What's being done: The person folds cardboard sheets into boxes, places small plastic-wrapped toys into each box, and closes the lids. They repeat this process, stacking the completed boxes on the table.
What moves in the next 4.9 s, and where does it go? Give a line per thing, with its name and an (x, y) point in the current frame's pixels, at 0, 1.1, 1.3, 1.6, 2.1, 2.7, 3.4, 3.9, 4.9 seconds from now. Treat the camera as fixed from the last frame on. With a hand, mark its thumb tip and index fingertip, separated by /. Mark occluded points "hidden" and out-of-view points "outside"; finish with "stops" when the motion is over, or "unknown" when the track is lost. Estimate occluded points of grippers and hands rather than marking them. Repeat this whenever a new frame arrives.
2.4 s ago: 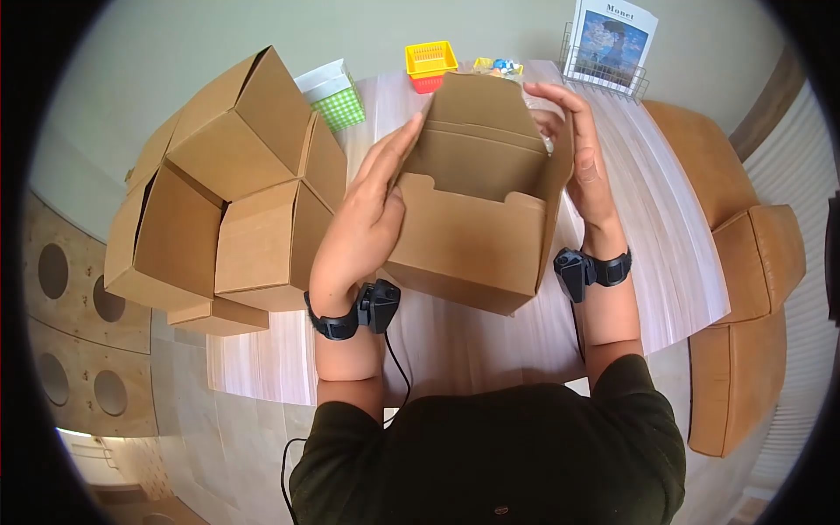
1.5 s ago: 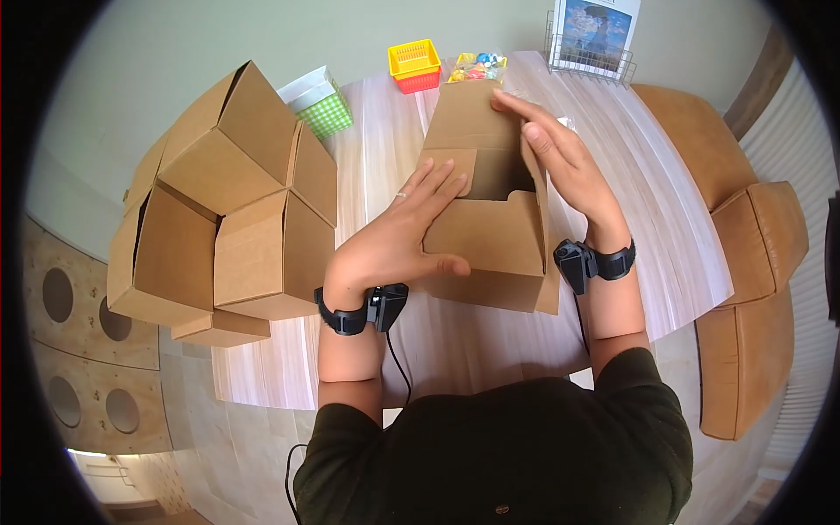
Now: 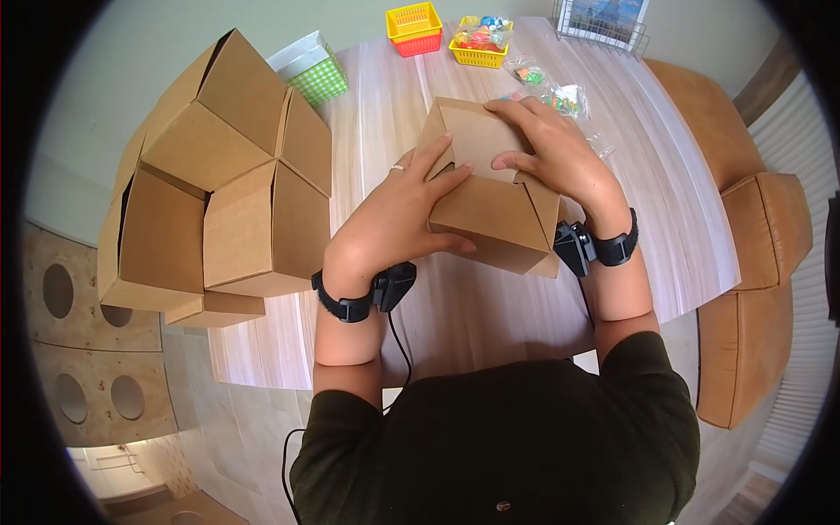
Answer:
brown cardboard box: (488, 194) (448, 106) (419, 48) (412, 100) (431, 126) (425, 148) (425, 154) (420, 150) (441, 136)
bagged green and white toy: (593, 142) (593, 142) (593, 142) (593, 142) (593, 142) (580, 110) (556, 63) (402, 160) (402, 160)
bagged blue and yellow toy: hidden hidden hidden (499, 83) (499, 83) (499, 83) (499, 83) (484, 83) (602, 43)
left hand: (458, 246)/(473, 166) (384, 170)/(338, 114) (348, 141)/(326, 97) (362, 118)/(320, 96) (370, 129)/(306, 94) (339, 160)/(343, 134) (349, 171)/(347, 169) (346, 182)/(338, 175) (380, 167)/(371, 146)
right hand: (496, 158)/(493, 105) (529, 141)/(552, 69) (541, 117)/(525, 71) (500, 158)/(481, 159) (519, 191)/(518, 178) (536, 146)/(535, 107) (530, 51)/(541, 37) (473, 82)/(477, 58) (580, 49)/(587, 41)

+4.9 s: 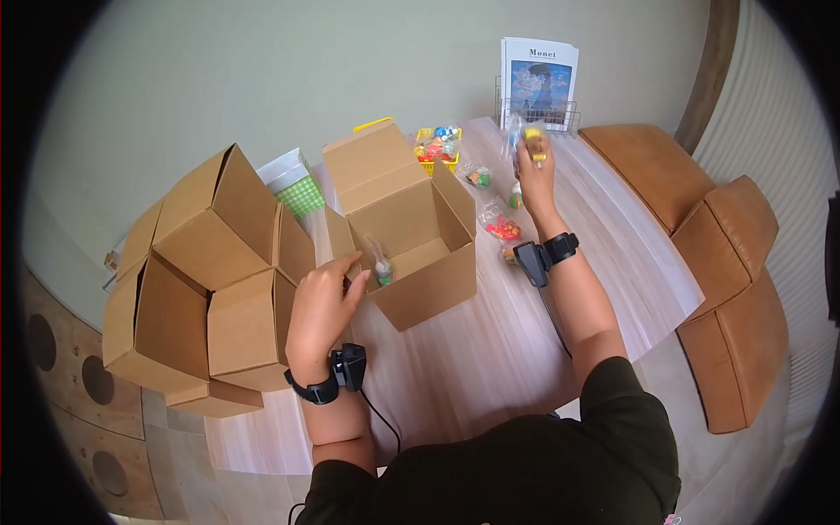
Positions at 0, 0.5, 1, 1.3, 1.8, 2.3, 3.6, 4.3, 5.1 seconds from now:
brown cardboard box: (409, 247) (406, 240) (408, 247) (401, 243) (396, 238) (402, 238) (410, 239) (412, 242) (437, 247)
bagged blue and yellow toy: (530, 140) (407, 257) (394, 278) stops
bagged red toy: (501, 227) (501, 227) (501, 227) (498, 219) (506, 169) (411, 248) (429, 262) stops
bagged green and orange toy with white label: (516, 196) (516, 196) (512, 198) (509, 200) (507, 133) (387, 254) hidden hidden hidden
bagged mint and peach toy: (479, 177) (479, 177) (479, 177) (479, 177) (479, 177) (479, 177) (474, 176) (515, 168) hidden
left hand: (366, 275)/(357, 258) (366, 278)/(360, 257) (361, 278)/(356, 255) (360, 276)/(355, 254) (357, 277)/(356, 256) (368, 280)/(366, 257) (371, 278)/(371, 266) (372, 282)/(376, 266) (399, 283)/(378, 216)
right hand: (514, 150)/(519, 141) (429, 249)/(418, 239) (489, 190)/(499, 166) (495, 234)/(501, 213) (489, 170)/(504, 147) (416, 258)/(403, 234) (471, 197)/(465, 182) (509, 182)/(507, 160) (506, 186)/(503, 164)

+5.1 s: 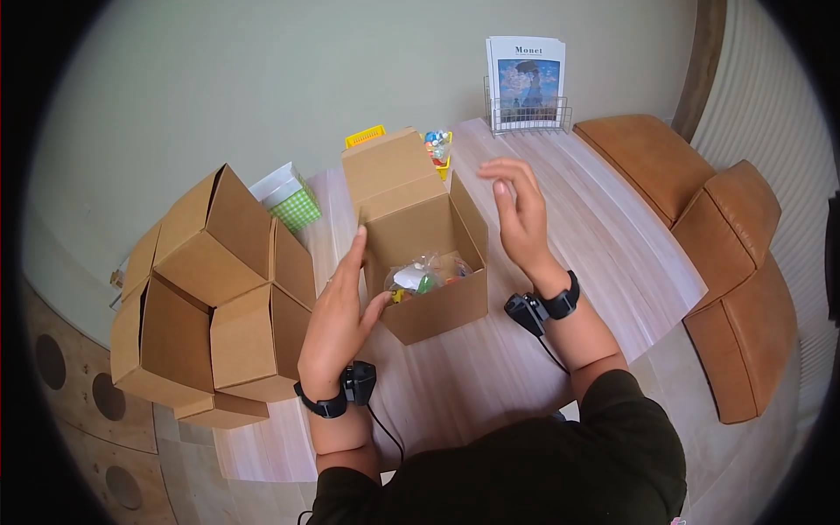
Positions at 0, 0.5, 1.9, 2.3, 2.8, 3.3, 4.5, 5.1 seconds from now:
brown cardboard box: (423, 256) (421, 258) (401, 279) (395, 276) (395, 274) (408, 270) (409, 251) (425, 247)
left hand: (386, 294)/(360, 230) (383, 281)/(385, 259) (388, 307)/(373, 269) (373, 297)/(372, 274) (385, 303)/(367, 288) (391, 299)/(375, 283) (406, 325)/(395, 288) (416, 307)/(367, 251)
right hand: (487, 191)/(483, 169) (437, 217)/(445, 178) (443, 286)/(418, 247) (436, 274)/(409, 260) (445, 298)/(405, 258) (446, 289)/(418, 255) (443, 291)/(439, 202) (455, 291)/(470, 211)

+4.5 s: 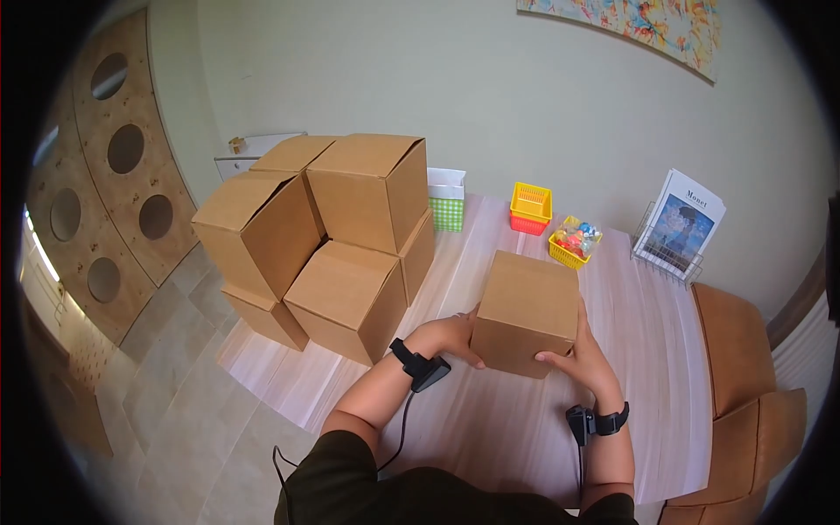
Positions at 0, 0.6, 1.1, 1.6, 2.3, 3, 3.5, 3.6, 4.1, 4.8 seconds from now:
brown cardboard box: (528, 312) (547, 319) (546, 328) (554, 325) (557, 325) (561, 327) (566, 331) (564, 334) (556, 337) (557, 346)
left hand: (481, 366)/(491, 332) (508, 359)/(502, 292) (536, 376)/(569, 334) (544, 362)/(524, 309) (515, 361)/(519, 321) (501, 334)/(496, 332) (516, 347)/(521, 349) (514, 365)/(518, 359) (504, 350)/(511, 293) (526, 354)/(521, 295)
right hand: (536, 361)/(577, 291) (546, 367)/(594, 313) (583, 370)/(587, 342) (570, 377)/(588, 346) (564, 375)/(587, 348) (581, 369)/(590, 343) (607, 367)/(619, 336) (610, 365)/(622, 336) (595, 372)/(614, 348) (590, 380)/(614, 357)

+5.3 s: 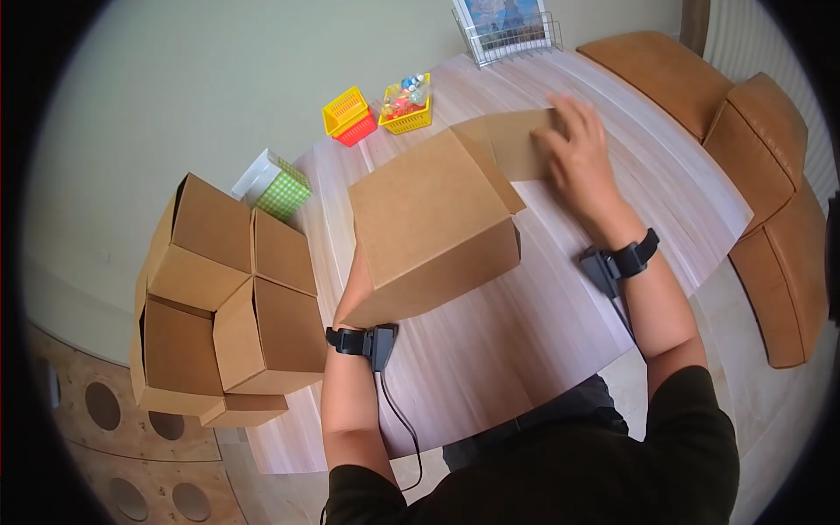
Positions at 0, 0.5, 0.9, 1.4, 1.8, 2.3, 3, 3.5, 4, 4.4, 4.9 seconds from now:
brown cardboard box: (436, 220) (425, 216) (411, 210) (369, 228) (351, 251) (355, 244) (325, 267) (401, 188) (415, 179) (531, 119) (551, 123)
left hand: (401, 232)/(390, 210) (393, 236)/(393, 218) (385, 236)/(382, 217) (332, 238)/(343, 231) (293, 267)/(300, 263) (306, 286)/(299, 265) (313, 299)/(313, 264) (416, 262)/(431, 219) (463, 280)/(478, 243) (354, 276)/(337, 233) (226, 323)/(207, 310)
right hand: (560, 149)/(545, 134) (502, 228)/(499, 218) (490, 233)/(477, 210) (523, 166)/(506, 150) (525, 188)/(505, 167) (556, 198)/(532, 164) (541, 208)/(526, 162) (538, 201)/(490, 159) (539, 156)/(506, 164) (615, 114)/(595, 115) (616, 129)/(613, 117)

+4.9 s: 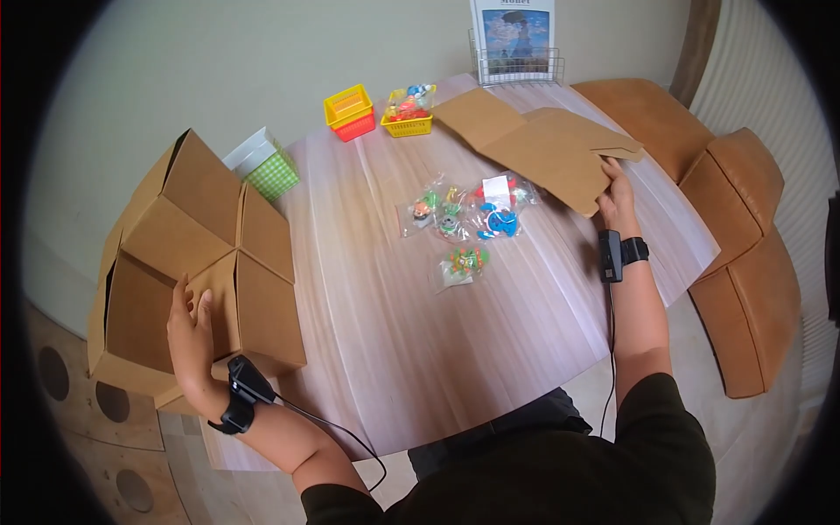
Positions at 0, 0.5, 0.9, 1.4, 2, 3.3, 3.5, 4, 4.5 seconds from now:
brown cardboard box: (549, 148) (560, 149) (532, 178) stops
brown cardboard box: (243, 315) (236, 324) (314, 308) (375, 294) (359, 285) (387, 206) (401, 192) (385, 196) (390, 193)
left hand: (205, 293)/(184, 277) (205, 311)/(183, 301) (264, 305)/(260, 270) (302, 289)/(318, 255) (325, 302)/(294, 223) (250, 254)/(228, 214) (317, 263)/(290, 210) (352, 263)/(339, 211) (361, 246)/(333, 206)
right hand: (604, 163)/(601, 152) (627, 157)/(652, 150) (469, 215)/(456, 203) (460, 308)/(447, 237) (446, 308)/(414, 289) (460, 239)/(470, 218) (493, 203)/(478, 197) (486, 208)/(455, 203) (483, 213)/(457, 206)

